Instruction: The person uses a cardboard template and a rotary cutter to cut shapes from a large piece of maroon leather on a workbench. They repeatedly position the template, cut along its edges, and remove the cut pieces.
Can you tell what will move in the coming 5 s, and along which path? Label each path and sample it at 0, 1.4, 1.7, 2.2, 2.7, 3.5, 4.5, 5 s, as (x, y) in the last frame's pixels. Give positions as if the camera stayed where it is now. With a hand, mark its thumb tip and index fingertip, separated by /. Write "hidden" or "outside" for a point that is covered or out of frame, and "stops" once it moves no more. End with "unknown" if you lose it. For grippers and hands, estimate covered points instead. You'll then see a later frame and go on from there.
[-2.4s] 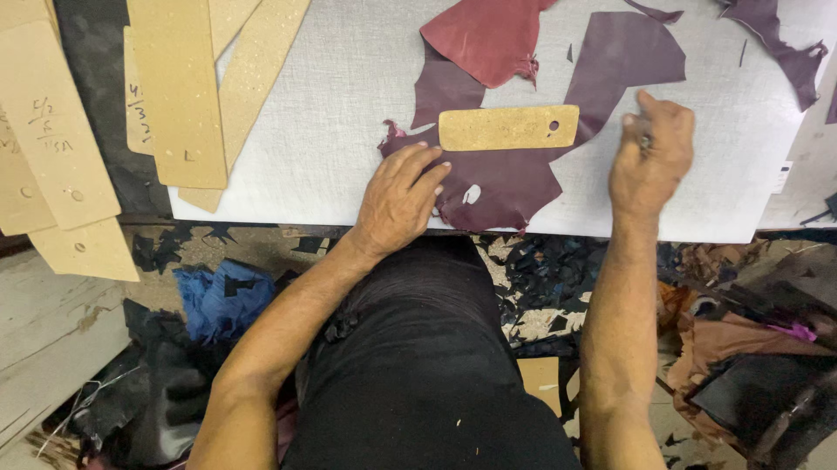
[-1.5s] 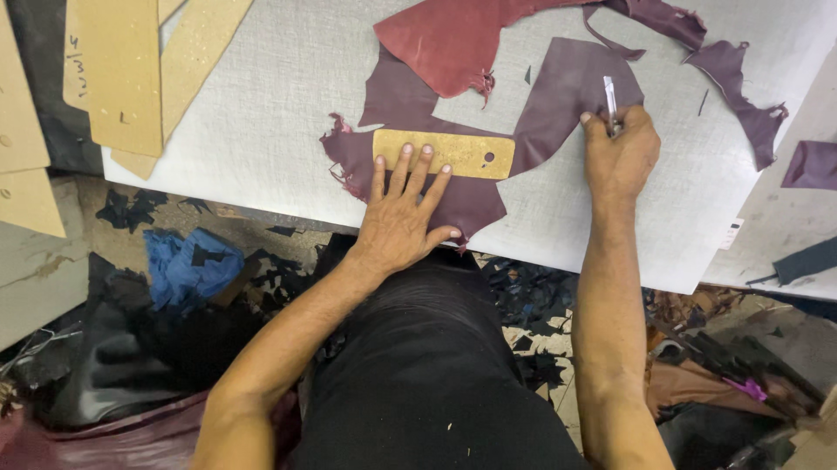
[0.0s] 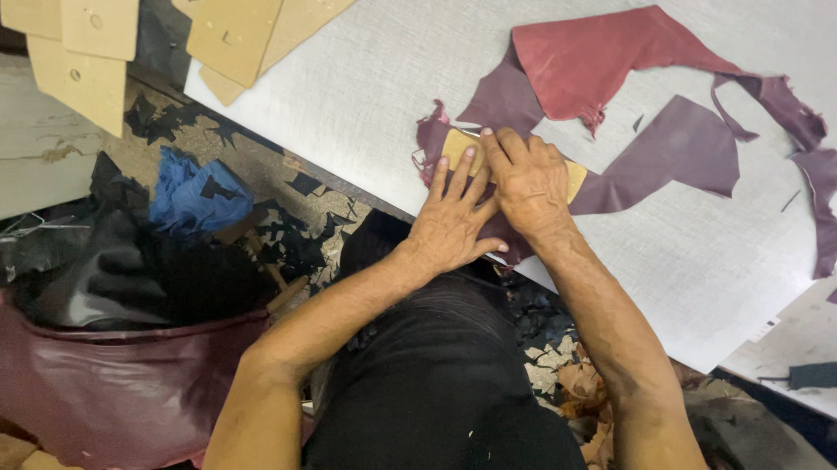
metal cutting knife: (473, 132) (480, 258) (421, 210) (446, 252) (513, 229) (512, 239) (453, 181) (582, 235)
small cardboard template with round hole: (515, 167) (483, 201) (494, 202) (498, 200) (486, 191) (483, 196) (503, 180) (507, 185)
left hand: (507, 249)/(506, 180) (479, 189)/(489, 194) (486, 192)/(505, 197) (498, 191)/(509, 192) (418, 200)/(434, 181) (420, 196)/(431, 184) (469, 169)/(505, 169) (467, 170)/(517, 151)
right hand: (494, 172)/(487, 132) (472, 274)/(485, 250) (417, 211)/(426, 187) (455, 275)/(454, 252) (512, 240)/(526, 217) (512, 240)/(527, 220) (475, 211)/(461, 178) (601, 245)/(598, 233)

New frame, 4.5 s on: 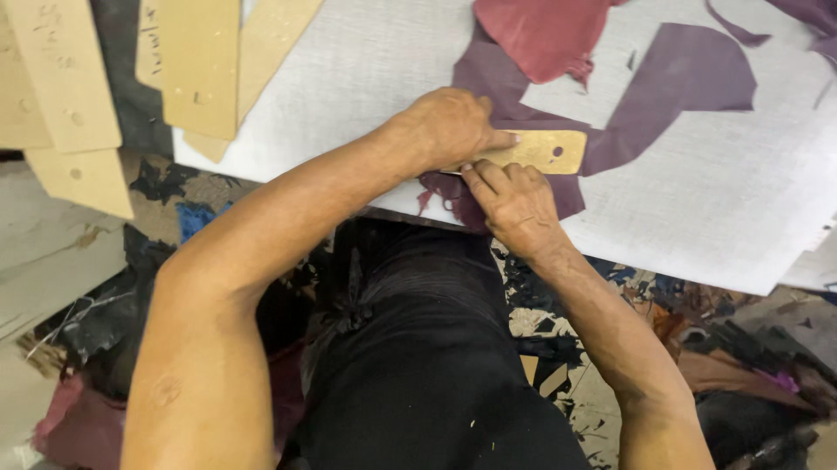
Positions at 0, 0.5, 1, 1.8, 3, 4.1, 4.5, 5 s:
metal cutting knife: (458, 171) (616, 194) (510, 167) (756, 134) (737, 194) (711, 193) (756, 223) (739, 213)
small cardboard template with round hole: (515, 151) (532, 155) (465, 39) stops
wide cardboard template with triangular hole: (200, 59) (200, 59) (200, 59) (200, 59) (200, 59) (200, 59) (200, 59) (367, 18)
rectangular purple leather strip: hidden hidden (463, 165) outside stops
ragged leather scrap with hole: hidden hidden (479, 225) (513, 219) (396, 166) stops
curved purple leather offcut: hidden hidden (739, 113) (739, 113) (719, 185) (652, 179) (668, 171) (668, 171)
left hand: (473, 153)/(514, 142) (470, 156)/(522, 123) (450, 144)/(466, 114) (447, 187)/(414, 168) (623, 166)/(608, 140) (579, 226)/(607, 160) (458, 62)/(469, 9) (391, 94)/(340, 40)
right hand: (489, 198)/(466, 166) (641, 202)/(635, 189) (523, 174)/(533, 169) (731, 151)/(771, 137) (709, 195)/(711, 210) (694, 199)/(709, 211) (736, 224)/(741, 232) (734, 212)/(733, 221)

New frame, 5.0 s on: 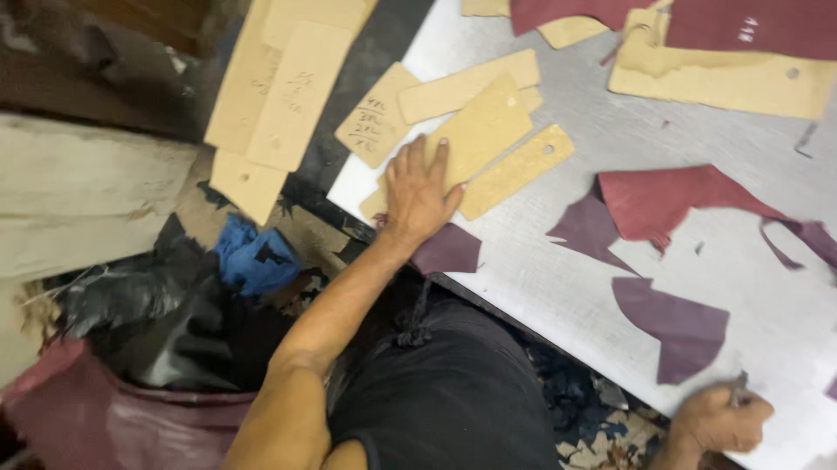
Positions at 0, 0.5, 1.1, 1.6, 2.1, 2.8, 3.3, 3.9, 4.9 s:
metal cutting knife: (739, 389) (748, 404) (754, 396) (677, 422) (815, 324) outside (698, 329) (687, 302) (801, 330)
wide cardboard template with triangular hole: (464, 137) (479, 160) (470, 136) stops
large maroon leather piece: (643, 204) (643, 204) (643, 204) (636, 187) (639, 155) (677, 236) (636, 264) (626, 257) (661, 274)
curved purple leather offcut: (676, 326) (676, 326) (676, 326) (666, 377) (713, 418) hidden hidden hidden hidden
left hand: (462, 189)/(439, 144) (453, 205)/(434, 164) (619, 286)/(624, 264) (633, 238)/(660, 219) (627, 133)/(609, 138) (625, 202)/(643, 195) (558, 212)/(567, 182) (621, 318)/(636, 261) (587, 257)/(601, 206)
right hand: (735, 386)/(733, 395) (755, 396)/(754, 408) (758, 389)/(758, 396) (684, 439)/(683, 437) (816, 327)/(835, 305) outside (690, 331)/(703, 340) (676, 309)/(688, 318) (797, 348)/(800, 351)

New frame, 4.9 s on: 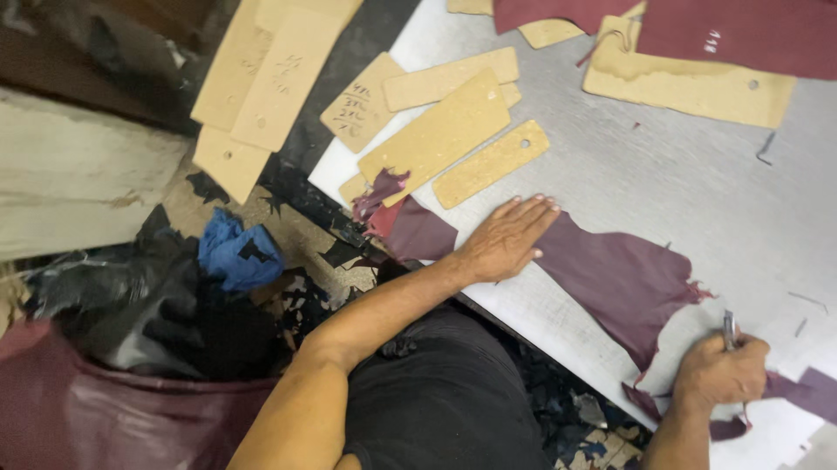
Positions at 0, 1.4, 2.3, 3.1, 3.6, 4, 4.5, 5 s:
metal cutting knife: (730, 330) (722, 329) (734, 318) (721, 307) (728, 298) (726, 296) (724, 293) (654, 240)
wide cardboard template with triangular hole: (434, 134) (434, 134) (447, 106) (595, 262) (596, 251) stops
large maroon leather piece: (612, 277) (656, 238) stops
left hand: (544, 260)/(558, 211) (618, 97)/(627, 36) (408, 127)/(409, 122) (565, 318)/(582, 265) (582, 333)/(595, 274) (576, 317)/(590, 259) (575, 313)/(589, 258) (582, 315)/(594, 257)
right hand: (727, 347)/(729, 350) (721, 347)/(720, 348) (737, 319)/(742, 329) (728, 301)/(731, 310) (733, 303)/(736, 310) (732, 304)/(735, 310) (723, 304)/(731, 305) (662, 240)/(668, 233)

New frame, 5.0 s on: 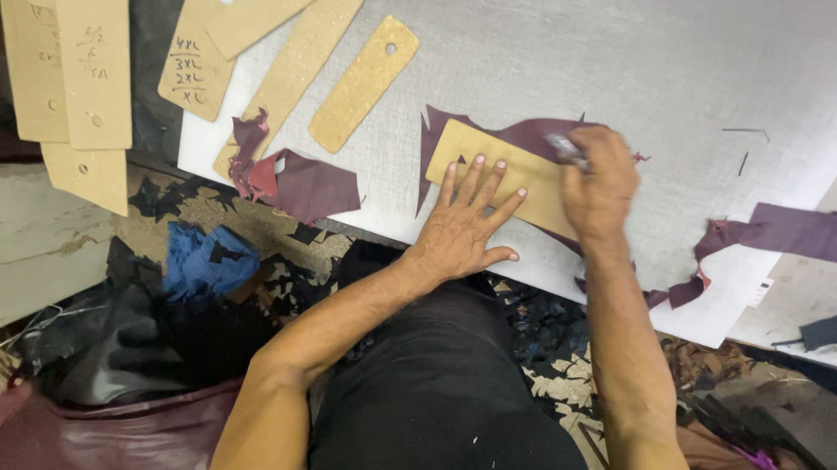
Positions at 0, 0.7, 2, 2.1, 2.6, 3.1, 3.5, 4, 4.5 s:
metal cutting knife: (568, 151) (481, 144) (524, 285) (533, 285) (631, 229) (478, 123) (664, 243) (616, 239) (645, 333)
wide cardboard template with triangular hole: (510, 179) (516, 194) (508, 191) (518, 188) (524, 193) (523, 190) (529, 199) (519, 214) (512, 215)
left hand: (513, 253)/(514, 186) (516, 264)/(516, 195) (507, 260)/(508, 192) (515, 275)/(521, 208) (520, 265)/(522, 201) (514, 260)/(512, 202) (531, 263)/(539, 207) (559, 259)/(599, 238) (560, 255)/(597, 237)
right hand: (577, 149)/(579, 139) (497, 149)/(501, 133) (544, 280)/(560, 248) (546, 284)/(565, 252) (633, 247)/(639, 218) (506, 160)/(496, 126) (674, 272)/(674, 244) (607, 264)/(620, 241) (635, 332)/(653, 331)

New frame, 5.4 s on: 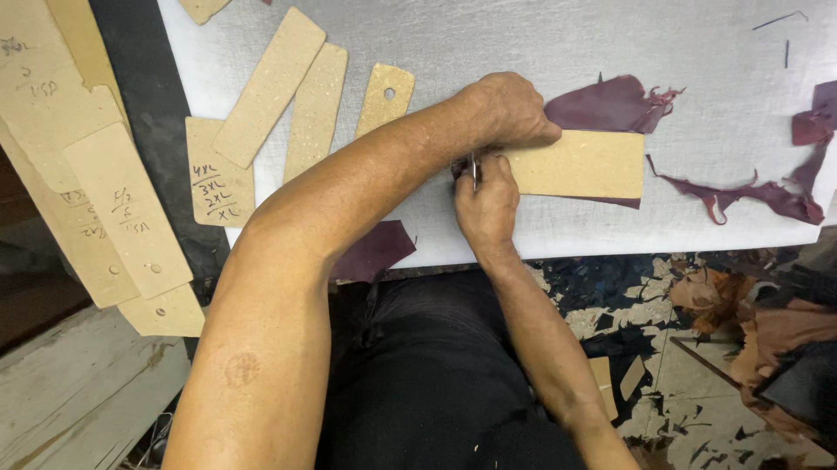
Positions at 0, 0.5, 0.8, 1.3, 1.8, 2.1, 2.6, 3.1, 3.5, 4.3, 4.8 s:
metal cutting knife: (473, 170) (491, 190) (473, 168) (614, 176) (716, 166) (704, 156) (749, 143) (668, 46) (611, 112) (676, 192) (674, 77)
wide cardboard template with triangular hole: (562, 163) (537, 125) (554, 117) (598, 105) (662, 142) outside outside stops
large maroon leather piece: (595, 110) (595, 110) (595, 110) (595, 110) (641, 135) outside outside outside outside stops
ragged leather scrap with hole: (375, 251) (375, 251) (375, 251) (375, 251) (375, 251) (375, 251) (375, 251) (357, 141) (475, 181) outside hidden
long thin ragged leather strip: (752, 193) (752, 193) (752, 193) (752, 193) (741, 175) (728, 161) (730, 152) (659, 135) (614, 166) hidden hidden
tapered maroon leather offcut: hidden hidden hidden hidden (574, 86) (574, 86) (566, 113) (610, 93) (615, 117) hidden hidden
left hand: (498, 131)/(523, 133) (493, 131)/(535, 121) (474, 135)/(544, 119) (444, 127)/(503, 122) (497, 134)/(509, 128) outside (517, 126)/(514, 129) (329, 152)/(290, 139) (468, 154)/(457, 160) outside (466, 45)/(504, 4)
right hand: (472, 172)/(477, 164) (506, 211)/(494, 187) (497, 188)/(477, 163) (653, 196)/(631, 174) (728, 156)/(747, 149) (715, 147)/(726, 147) (756, 138)/(755, 134) (653, 58)/(660, 56) (609, 105)/(624, 108) (656, 185)/(654, 184) (670, 87)/(685, 80)

